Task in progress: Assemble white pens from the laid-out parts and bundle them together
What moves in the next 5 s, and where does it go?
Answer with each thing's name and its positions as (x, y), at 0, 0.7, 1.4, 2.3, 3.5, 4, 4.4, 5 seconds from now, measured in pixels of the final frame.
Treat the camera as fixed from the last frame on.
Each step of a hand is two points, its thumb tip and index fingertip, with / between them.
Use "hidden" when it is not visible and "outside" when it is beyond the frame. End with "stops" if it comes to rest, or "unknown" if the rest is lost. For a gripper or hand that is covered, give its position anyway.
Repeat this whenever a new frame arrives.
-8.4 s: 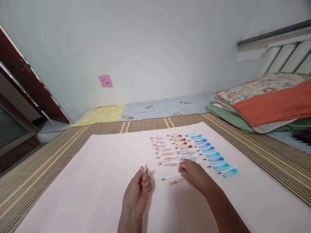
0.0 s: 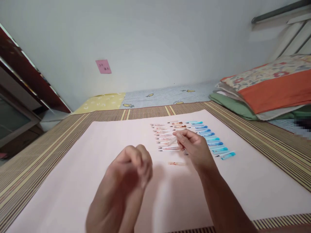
translucent white pen front barrel: hidden (142, 148) (145, 149) (149, 149) (148, 150) (151, 149) (153, 150) (155, 150)
white pen refill: (174, 135) (171, 142) (172, 157) (170, 158) (171, 150) (171, 142) (169, 144) (164, 146)
left hand: (125, 155)/(130, 154) (142, 151)/(143, 149) (142, 152)/(140, 152) (144, 152)/(144, 150) (144, 152)/(144, 151) (146, 152)/(146, 150) (149, 151)/(148, 150) (155, 151)/(153, 149)
right hand: (176, 134)/(175, 137) (174, 143)/(172, 145) (179, 155)/(175, 156) (178, 157)/(175, 159) (176, 152)/(174, 153) (175, 140)/(175, 142) (172, 142)/(172, 145) (165, 145)/(161, 143)

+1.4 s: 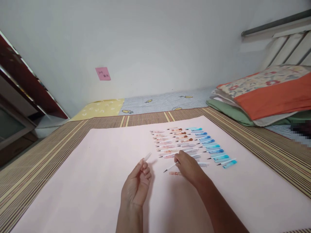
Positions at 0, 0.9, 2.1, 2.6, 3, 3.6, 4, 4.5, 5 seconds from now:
translucent white pen front barrel: (147, 158) (151, 159) (150, 159) (153, 158) (155, 159) (158, 160) (157, 159) (160, 161) (163, 168)
white pen refill: (174, 166) (173, 167) (173, 159) (174, 152) (172, 154) (167, 156) (169, 155) (166, 157) (166, 159)
left hand: (143, 162)/(142, 162) (146, 161)/(146, 160) (146, 162)/(146, 160) (148, 161)/(148, 160) (151, 160)/(150, 159) (157, 162)/(156, 158) (158, 161)/(155, 156) (160, 161)/(161, 160) (167, 170)/(168, 172)
right hand: (181, 164)/(178, 165) (181, 165)/(177, 167) (178, 161)/(177, 162) (178, 149)/(178, 151) (176, 151)/(175, 154) (169, 155)/(164, 152) (172, 149)/(169, 141) (173, 149)/(169, 151) (169, 156)/(164, 151)

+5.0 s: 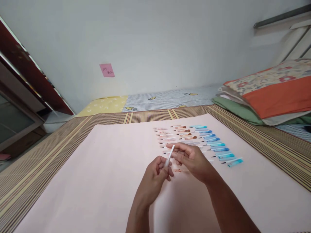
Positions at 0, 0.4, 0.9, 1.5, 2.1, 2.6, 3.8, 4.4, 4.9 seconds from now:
translucent white pen front barrel: (167, 163) (158, 159) (161, 160) (168, 162) (168, 163) (171, 163) (168, 164) (165, 163) (166, 161)
white pen refill: (170, 155) (159, 150) (163, 151) (171, 154) (173, 156) (174, 157) hidden hidden hidden
peach patterned pen rear barrel: (181, 171) (179, 171) (181, 147) (185, 142) (181, 146) (181, 145) (178, 144) (176, 143) (176, 141)
left hand: (171, 166)/(171, 168) (161, 160)/(164, 155) (162, 156)/(170, 158) (171, 160)/(175, 163) (172, 161)/(173, 166) (170, 160)/(175, 170) (174, 163)/(173, 168) (167, 160)/(166, 165) (172, 158)/(163, 161)
right hand: (173, 152)/(168, 147) (187, 175)/(186, 171) (180, 146)/(180, 146) (188, 139)/(184, 140) (178, 148)/(176, 146) (177, 152)/(173, 149) (171, 153)/(172, 156) (166, 150)/(170, 153) (167, 148)/(172, 154)

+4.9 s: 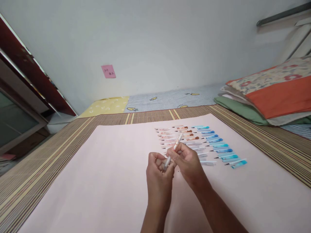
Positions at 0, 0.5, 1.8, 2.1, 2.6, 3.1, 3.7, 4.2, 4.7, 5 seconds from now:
translucent white pen front barrel: (167, 162) (168, 158) (169, 159) (165, 154) (166, 160) (161, 157) (162, 157) (155, 155) stops
peach patterned pen rear barrel: (177, 142) (183, 142) (182, 143) (176, 142) (182, 143) (178, 147) (177, 147) (177, 151) (175, 151) (174, 152)
left hand: (174, 159)/(165, 162) (171, 159)/(171, 165) (172, 158)/(172, 160) (163, 153)/(162, 162) (171, 158)/(171, 158) (164, 155)/(160, 158) (166, 157)/(165, 156) (157, 153)/(155, 153) (159, 154)/(155, 153) (153, 153)/(152, 156)
right hand: (169, 149)/(174, 155) (173, 146)/(172, 149) (174, 144)/(173, 151) (174, 145)/(168, 144) (173, 146)/(172, 152) (170, 150)/(167, 150) (171, 147)/(171, 154) (166, 151)/(167, 155) (167, 149)/(168, 158) (166, 150)/(165, 153)

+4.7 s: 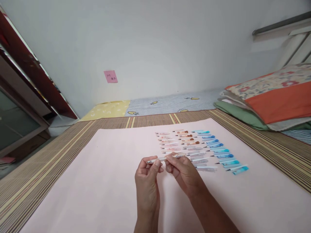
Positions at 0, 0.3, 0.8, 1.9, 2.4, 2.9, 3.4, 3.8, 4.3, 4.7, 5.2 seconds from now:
translucent white pen front barrel: (155, 161) (154, 160) (147, 160) (112, 171) stops
peach patterned pen rear barrel: (176, 157) (174, 157) (166, 165) hidden (105, 193) stops
translucent white pen front barrel: hidden hidden hidden (171, 157) (171, 157) (171, 156) (168, 157) (162, 161) (149, 162) (149, 165) (153, 166)
white pen refill: hidden hidden hidden (179, 160) (179, 160) (179, 160) (179, 160) (179, 160) (172, 164) (173, 166) (170, 169)
left hand: (159, 159)/(156, 158) (154, 158)/(153, 161) (150, 157)/(148, 160) (112, 175)/(109, 175) (163, 162)/(166, 159) (166, 160)/(167, 157) (163, 163)/(164, 159) (160, 162)/(158, 163) (150, 165)/(151, 162) (151, 166)/(152, 164) (153, 167)/(156, 165)
right hand: (167, 154)/(168, 163) (167, 155)/(165, 158) (159, 165)/(162, 167) (198, 144)/(196, 147) (207, 140)/(205, 143) (207, 140)/(204, 142) (203, 141)/(200, 144) (192, 149)/(191, 153) (178, 162)/(170, 163) (179, 163)/(175, 168) (173, 165)/(169, 169)

